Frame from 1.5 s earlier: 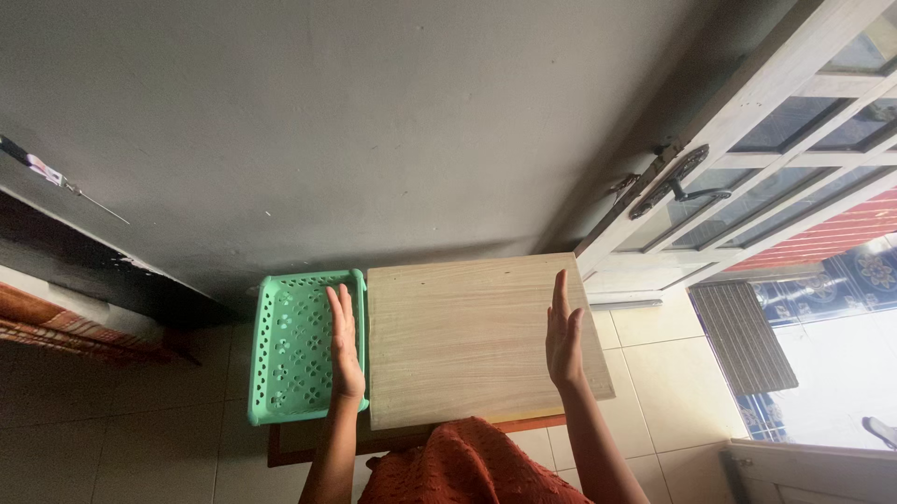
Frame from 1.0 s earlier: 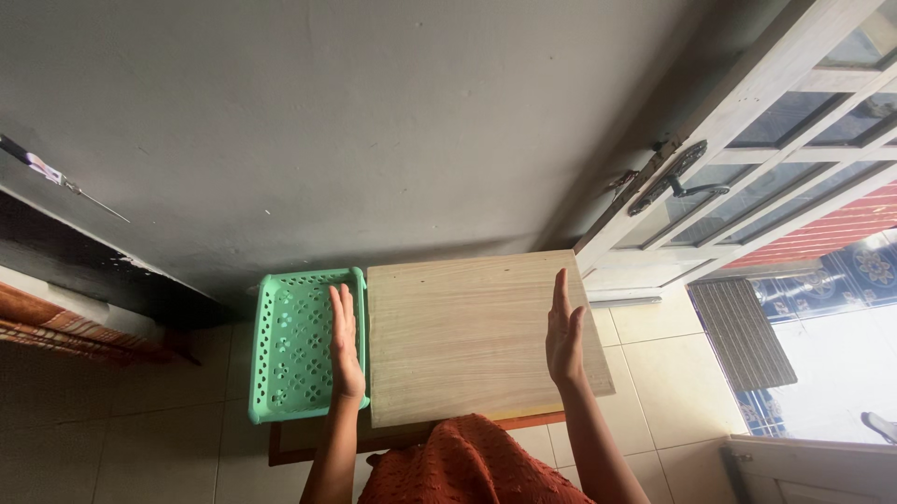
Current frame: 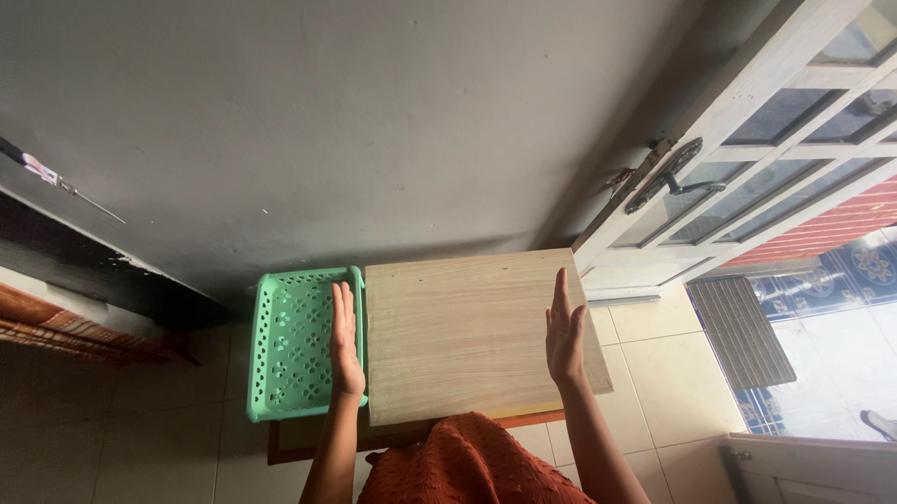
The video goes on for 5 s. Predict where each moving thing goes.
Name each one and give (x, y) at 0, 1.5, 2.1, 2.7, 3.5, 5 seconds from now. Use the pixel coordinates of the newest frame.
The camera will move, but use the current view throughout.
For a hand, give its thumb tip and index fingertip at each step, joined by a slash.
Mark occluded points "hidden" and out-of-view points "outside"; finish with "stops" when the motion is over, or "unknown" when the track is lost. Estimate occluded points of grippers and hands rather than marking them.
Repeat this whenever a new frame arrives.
green three-tier plastic rack: (304, 343) (295, 355) (299, 359) (269, 388) (393, 333) (472, 305)
left hand: (339, 332)/(333, 284) (232, 347)/(221, 347) (237, 334)/(255, 352) (181, 359)/(207, 362) (306, 268)/(325, 260) (504, 273)/(475, 231)
right hand: (584, 307)/(563, 272) (348, 319)/(353, 310) (337, 303)/(333, 312) (337, 316)/(316, 338) (492, 282)/(471, 284) (491, 325)/(497, 285)

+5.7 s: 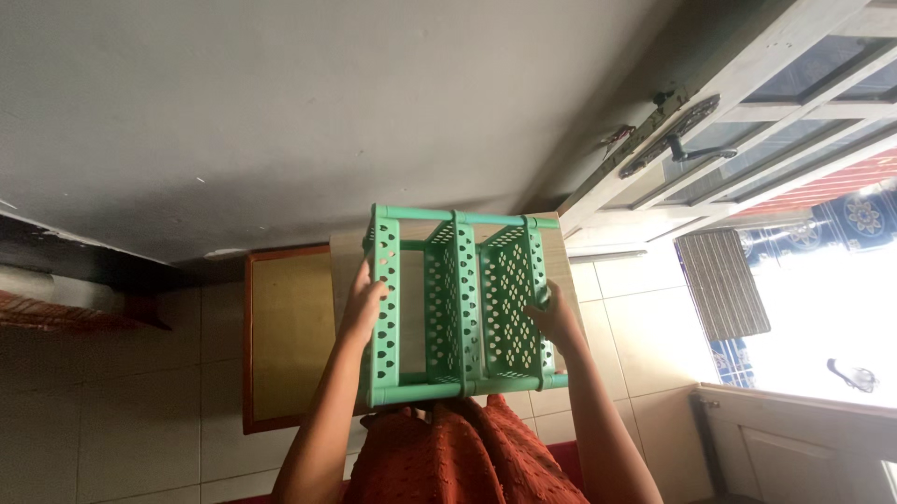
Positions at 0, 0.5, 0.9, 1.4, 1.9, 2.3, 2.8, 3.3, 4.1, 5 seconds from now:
green three-tier plastic rack: (460, 305) (462, 311) (452, 310) (440, 321) (433, 321) (434, 318) (435, 323) (434, 324) (433, 314) (471, 287)
short green plastic foot: (548, 223) (547, 219) (540, 227) (531, 240) (534, 242) (537, 242) (558, 236) (558, 272) (537, 284) (537, 284)
short green plastic foot: hidden hidden hidden hidden hidden hidden hidden hidden (527, 239) (531, 177)
short green plastic foot: hidden hidden hidden hidden hidden hidden hidden hidden (543, 362) (571, 364)
short green plastic foot: (556, 379) (563, 377) (551, 385) (534, 404) (531, 404) (536, 401) (543, 398) (543, 399) (539, 399) (433, 403)
left hand: (384, 285)/(384, 251) (379, 279)/(365, 275) (367, 269)/(356, 267) (495, 240)/(490, 228) (516, 245)/(512, 235) (516, 244)/(511, 233) (514, 242)/(510, 232) (520, 247)/(505, 233) (514, 233)/(496, 223) (387, 194)/(400, 194)
right hand: (525, 306)/(546, 279) (527, 309)/(551, 277) (513, 318)/(539, 287) (505, 337)/(530, 306) (533, 229)/(524, 240) (539, 224)/(531, 235) (572, 223)/(564, 233) (562, 267)/(557, 269) (542, 294)/(536, 299) (546, 325)/(545, 282)

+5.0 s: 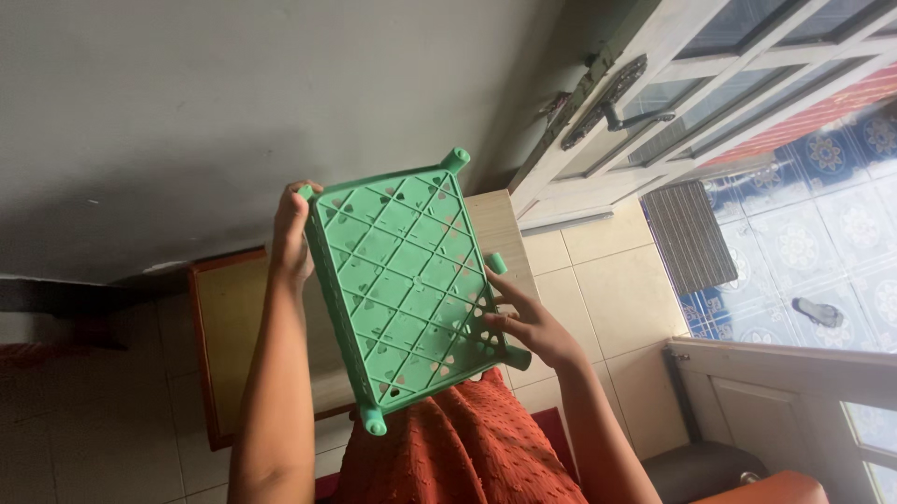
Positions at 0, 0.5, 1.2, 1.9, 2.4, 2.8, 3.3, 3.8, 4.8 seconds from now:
green three-tier plastic rack: (406, 287) (396, 311) (399, 322) (396, 321) stops
short green plastic foot: (458, 158) (438, 184) (434, 187) (434, 190) (434, 189) (437, 194) stops
short green plastic foot: (519, 358) (496, 389) (497, 397) (495, 403) (494, 405) (493, 410) stops
short green plastic foot: (373, 420) (341, 438) hidden hidden hidden hidden hidden hidden hidden
left hand: (295, 196)/(318, 192) (289, 214)/(312, 215) (445, 231)/(418, 201) (446, 240)/(414, 200) (448, 245)/(414, 200) (451, 249)/(414, 205) stops
right hand: (489, 319)/(489, 270) (477, 324)/(468, 290) (419, 192)/(418, 176) (425, 196)/(426, 181) (427, 197)/(428, 179) (426, 203)/(426, 185) (428, 203)/(428, 185) (430, 202)/(430, 186) (432, 200)/(430, 194)

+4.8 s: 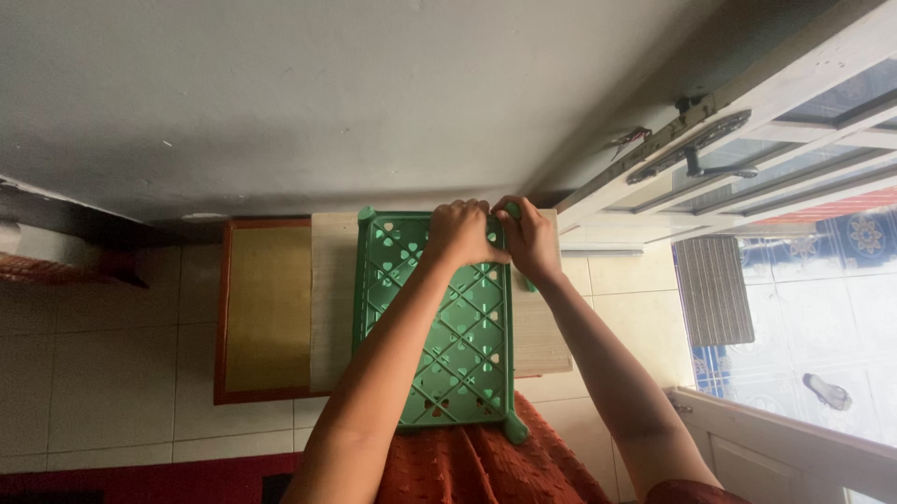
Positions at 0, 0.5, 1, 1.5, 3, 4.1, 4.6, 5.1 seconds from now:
green three-tier plastic rack: (435, 319) (434, 322) (437, 319) (437, 321) (444, 302) (410, 273) stops
short green plastic foot: (510, 210) (513, 217) (510, 217) (513, 213) (520, 281) stops
short green plastic foot: (516, 430) (515, 438) (516, 429) (516, 431) (525, 403) (507, 363) stops
left hand: (507, 263)/(480, 218) (507, 266)/(484, 217) (509, 264)/(481, 219) (505, 261)/(477, 213) (515, 210)/(496, 182) (508, 307)/(495, 305) (495, 304)/(490, 305) (497, 310)/(492, 308)
right hand: (505, 213)/(503, 207) (493, 211)/(505, 208) (496, 216)/(527, 214) (499, 219)/(515, 206) (512, 284)/(516, 283) (485, 350)/(505, 351) (501, 343)/(510, 348) (483, 367)/(502, 355)

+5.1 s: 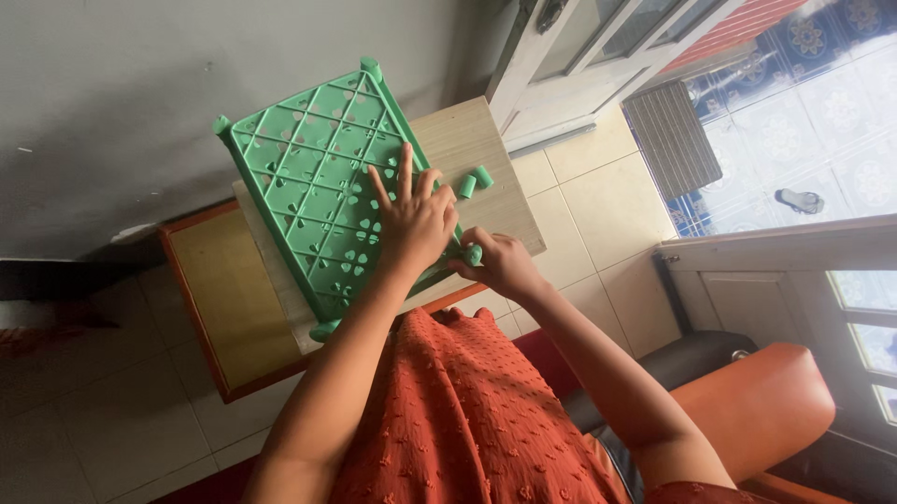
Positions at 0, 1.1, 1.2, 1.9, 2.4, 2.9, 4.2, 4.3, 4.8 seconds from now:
green three-tier plastic rack: (341, 196) (352, 196) (353, 186) (340, 203) (338, 200) (355, 190) (321, 208) stops
short green plastic foot: (472, 255) (513, 215) (552, 176) (505, 217) (489, 204) stops
short green plastic foot: (322, 332) (323, 322) (327, 311) (340, 311) (363, 263) hidden (5, 389) (119, 333) (418, 236)
left hand: (448, 203)/(443, 203) (457, 201)/(450, 204) (457, 201)/(451, 203) (471, 188)/(463, 182) (472, 183)/(467, 173) (400, 188)/(403, 176) (318, 242)/(259, 208) (318, 242)/(258, 208) (349, 243)/(294, 185)
right hand: (453, 265)/(468, 246) (507, 200)/(513, 206) (554, 156)/(560, 165) (506, 216)/(504, 206) (491, 209)/(495, 205) (529, 218)/(523, 214) (294, 242)/(316, 239) (336, 216)/(347, 212) (496, 209)/(486, 186)

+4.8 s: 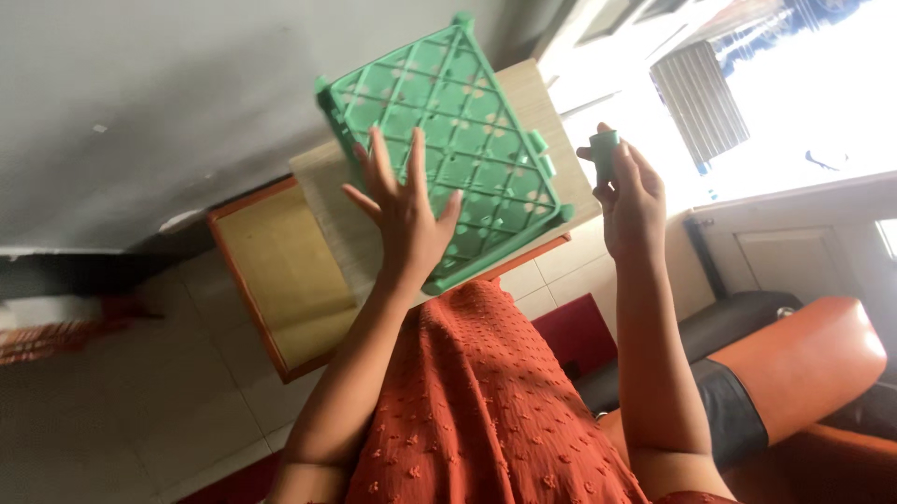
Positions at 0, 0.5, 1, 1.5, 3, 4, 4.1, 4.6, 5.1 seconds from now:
green three-tier plastic rack: (442, 154) (431, 151) (449, 156) (454, 156) (444, 189) (474, 217) (473, 217) (460, 231) (469, 227)
short green plastic foot: (604, 154) (600, 158) (555, 175) (551, 176) (551, 176) (551, 176) (551, 176) (551, 176) hidden
left hand: (459, 196)/(417, 136) (551, 191)/(535, 141) (555, 171)/(546, 127) (548, 232)/(539, 161) (548, 155)/(523, 135) (484, 262)/(478, 222) (482, 271)/(479, 231) (445, 309)/(448, 268) (415, 309)/(426, 284)
right hand: (620, 149)/(600, 130) (585, 175)/(578, 171) (533, 189)/(532, 191) (540, 197)/(540, 195) (492, 228)/(471, 227) (476, 259)/(490, 237) (478, 269)/(488, 246) (452, 306)/(456, 281) (447, 319)/(461, 299)

